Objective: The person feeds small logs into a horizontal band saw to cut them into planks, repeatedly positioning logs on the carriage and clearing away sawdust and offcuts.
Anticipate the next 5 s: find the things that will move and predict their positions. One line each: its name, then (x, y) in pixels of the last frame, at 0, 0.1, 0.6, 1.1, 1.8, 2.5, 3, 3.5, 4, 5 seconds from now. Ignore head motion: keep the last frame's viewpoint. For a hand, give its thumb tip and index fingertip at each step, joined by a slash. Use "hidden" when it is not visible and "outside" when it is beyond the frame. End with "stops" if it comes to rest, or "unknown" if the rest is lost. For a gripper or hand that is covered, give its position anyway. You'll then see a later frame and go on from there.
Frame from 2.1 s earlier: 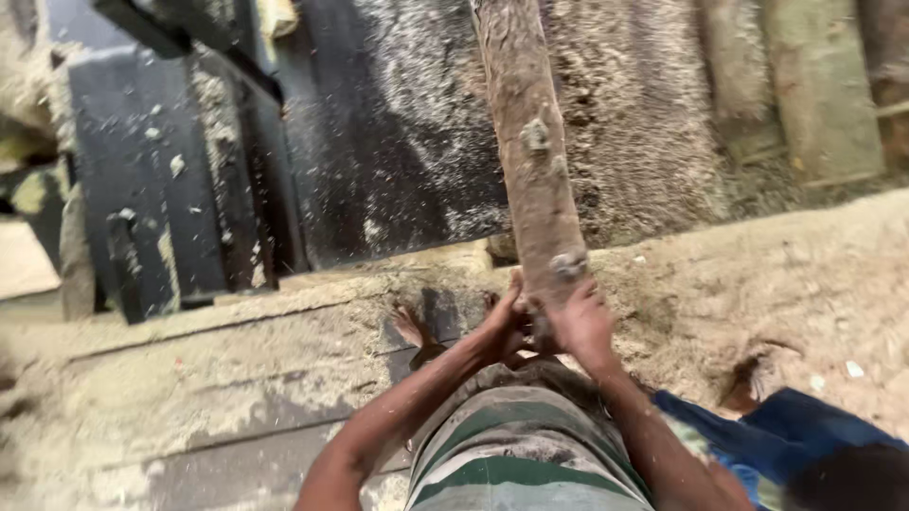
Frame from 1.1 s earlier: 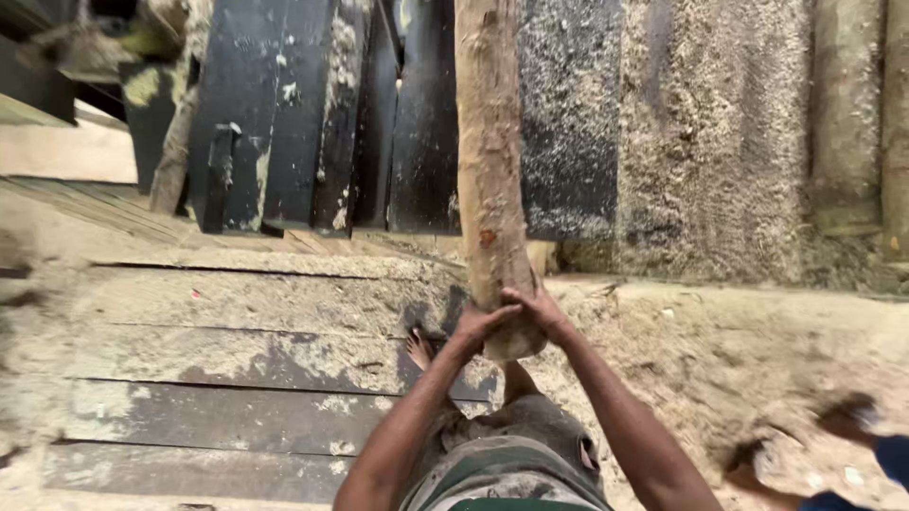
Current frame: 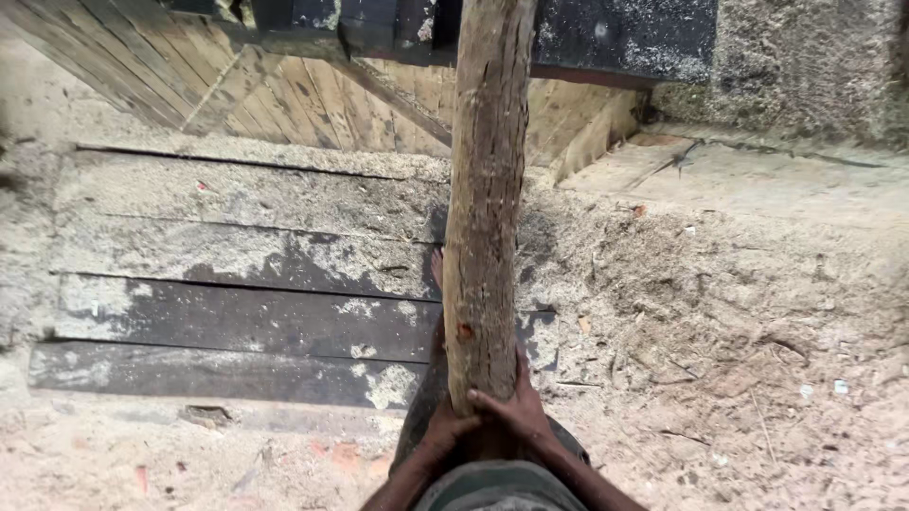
knotty log with orange heartwood: (487, 192) (490, 206) (515, 185) (527, 183) (541, 137) (549, 50) outside outside outside outside
left hand: (481, 425)/(474, 394) (482, 429)/(477, 398) (492, 397)/(480, 362) (517, 391)/(503, 362) (523, 345)/(509, 318) (527, 269)/(508, 245) (535, 189)/(504, 174) (550, 109)/(494, 100) (559, 17)/(496, 26) (488, 213)/(475, 210)
right hand: (475, 401)/(519, 348) (473, 405)/(515, 350) (486, 375)/(525, 335) (513, 373)/(541, 328) (515, 326)/(548, 275) (524, 245)/(553, 201) (522, 169)/(562, 116) (528, 53)/(553, 9) outside outside

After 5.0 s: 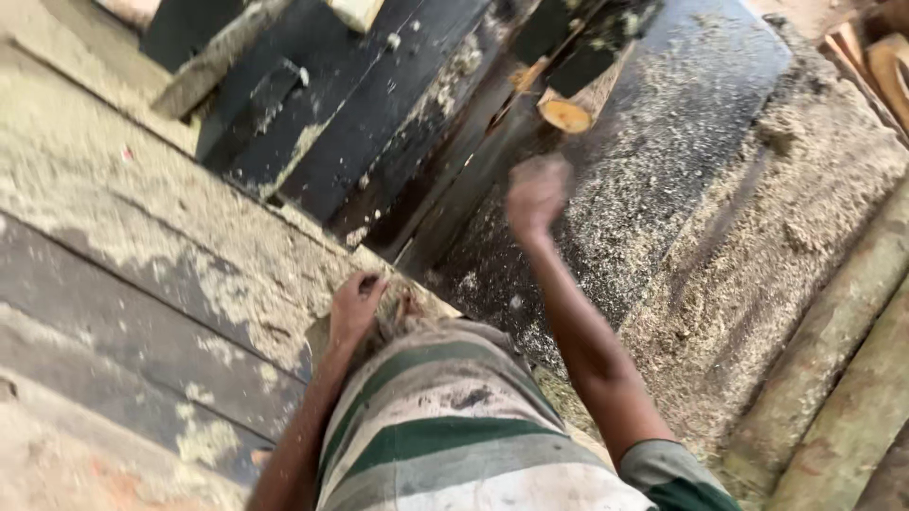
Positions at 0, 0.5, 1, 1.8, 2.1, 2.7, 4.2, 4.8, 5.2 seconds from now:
knotty log with orange heartwood: (585, 88) (585, 88) (585, 88) (385, 334) (308, 417) (305, 414) (372, 296) (407, 247) (426, 205)
left hand: (385, 281)/(377, 275) (344, 362)/(335, 354) (410, 355)/(397, 311) (274, 442)/(286, 417) outside outside (296, 475)/(270, 401) (360, 385)/(331, 318) (401, 303)/(366, 245)
right hand: (561, 141)/(584, 146) (655, 334)/(698, 373) (546, 355)/(568, 358) (329, 418)/(336, 402) (267, 493)/(320, 472) outside/(310, 488) (328, 403)/(368, 385) (389, 321)/(423, 309) (430, 242)/(457, 239)

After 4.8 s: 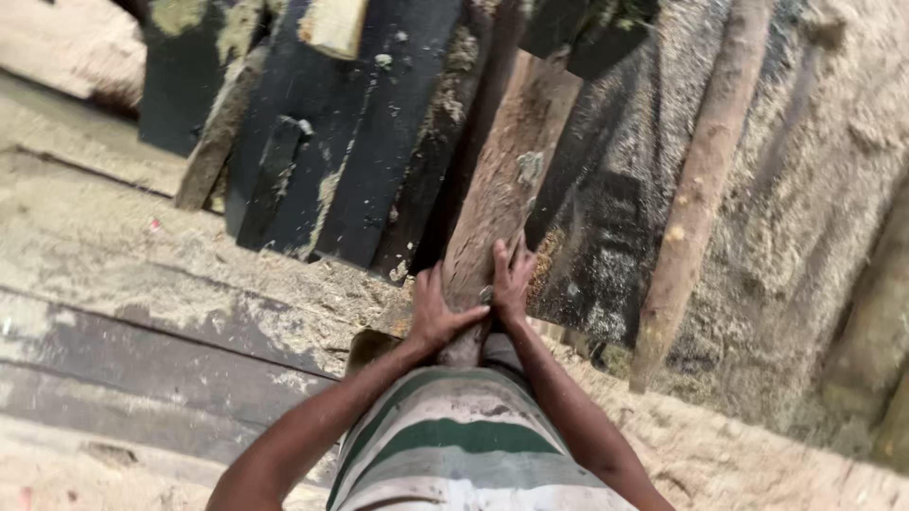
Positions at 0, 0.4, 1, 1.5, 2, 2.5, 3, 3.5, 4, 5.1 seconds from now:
knotty log with orange heartwood: (508, 163) (509, 117) (519, 105) (520, 80) (544, 67) (573, 50) (502, 216) (419, 362) (361, 434) (371, 335)
left hand: (491, 315)/(440, 263) (507, 227)/(451, 183) (534, 154)/(473, 118) (442, 251)/(433, 242) (471, 195)/(438, 143) (346, 386)/(324, 370) (355, 399)/(349, 378) (377, 442)/(386, 423) outside outside/(297, 498)
right hand: (503, 247)/(526, 230) (518, 158)/(539, 150) (530, 179)/(540, 162) (556, 72)/(567, 70) (592, 42)/(599, 42) (555, 222)/(574, 208) (449, 298)/(509, 286) (412, 491)/(422, 479) (372, 438)/(412, 404) (383, 357)/(424, 332)

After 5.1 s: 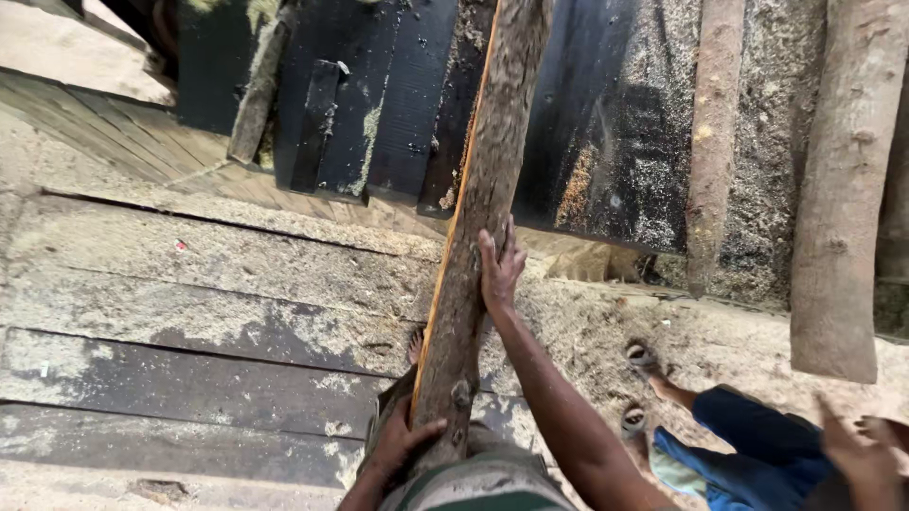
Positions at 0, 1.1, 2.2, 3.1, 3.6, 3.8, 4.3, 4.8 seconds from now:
knotty log with orange heartwood: (486, 192) outside outside outside (609, 94) (605, 156) (542, 289) (500, 328)
left hand: (443, 423)/(426, 396) (483, 225)/(471, 178) outside (395, 334)/(386, 326) (391, 385)/(381, 378) (399, 381)/(388, 376) (519, 394)/(507, 376) (465, 498)/(456, 476)
right hand: (487, 239)/(517, 222) (478, 126)/(521, 120) (635, 167)/(625, 170) (618, 174)/(612, 169) (595, 187)/(670, 151) (592, 282)/(643, 236) (582, 412)/(587, 388) (489, 381)/(512, 350)

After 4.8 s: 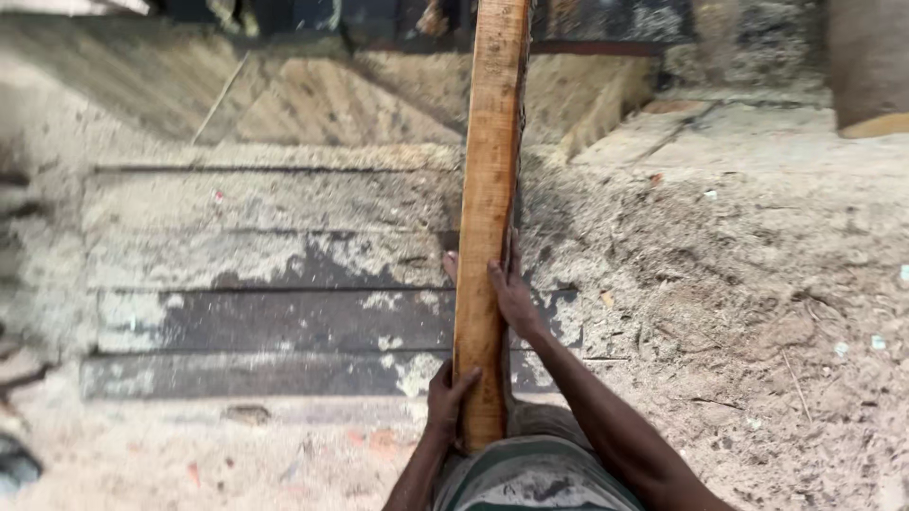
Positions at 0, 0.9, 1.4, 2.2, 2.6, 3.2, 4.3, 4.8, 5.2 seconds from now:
knotty log with orange heartwood: (490, 199) (455, 96) outside outside outside outside hidden hidden hidden
left hand: (479, 365)/(471, 351) (457, 295)/(446, 280) (466, 200)/(414, 153) (514, 21)/outside outside outside (393, 229)/(381, 250) (367, 258)/(355, 269) (441, 146)/(436, 150)
right hand: (491, 259)/(512, 228) (463, 185)/(486, 153) (425, 150)/(477, 97) outside outside outside outside (669, 30)/(742, 6) (518, 82)/(595, 73)

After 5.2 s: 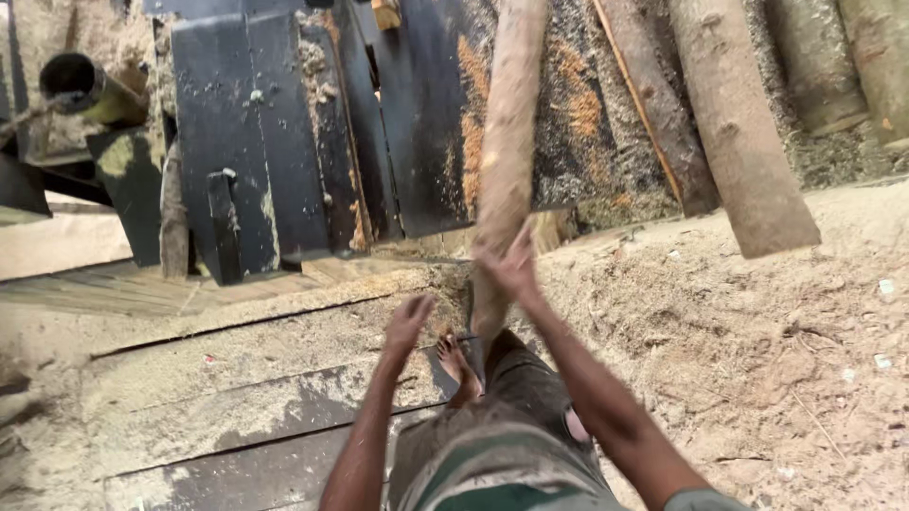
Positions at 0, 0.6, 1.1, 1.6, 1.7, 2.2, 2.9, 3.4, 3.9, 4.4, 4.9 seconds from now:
thin tapered log with yellow knots: (508, 149) (476, 248) (434, 255) (418, 198) (410, 173) (402, 112) (385, 94) (374, 84) (397, 127) (420, 171) (408, 316)
left hand: (426, 305)/(425, 303) (491, 425)/(498, 418) (478, 424)/(488, 419) (457, 357)/(456, 348) (452, 324)/(455, 320) (435, 236)/(436, 247) (395, 462)/(423, 488) (373, 383)/(374, 384) (361, 458)/(369, 456) (389, 314)/(398, 317) (406, 485)/(414, 474)
right hand: (473, 249)/(536, 220) (488, 372)/(510, 330) (467, 373)/(484, 330) (443, 303)/(457, 271) (435, 272)/(450, 240) (416, 171)/(431, 141) (411, 190)/(417, 142) (389, 126)/(393, 80) (506, 232)/(554, 215) (567, 435)/(590, 455) (421, 442)/(442, 409)

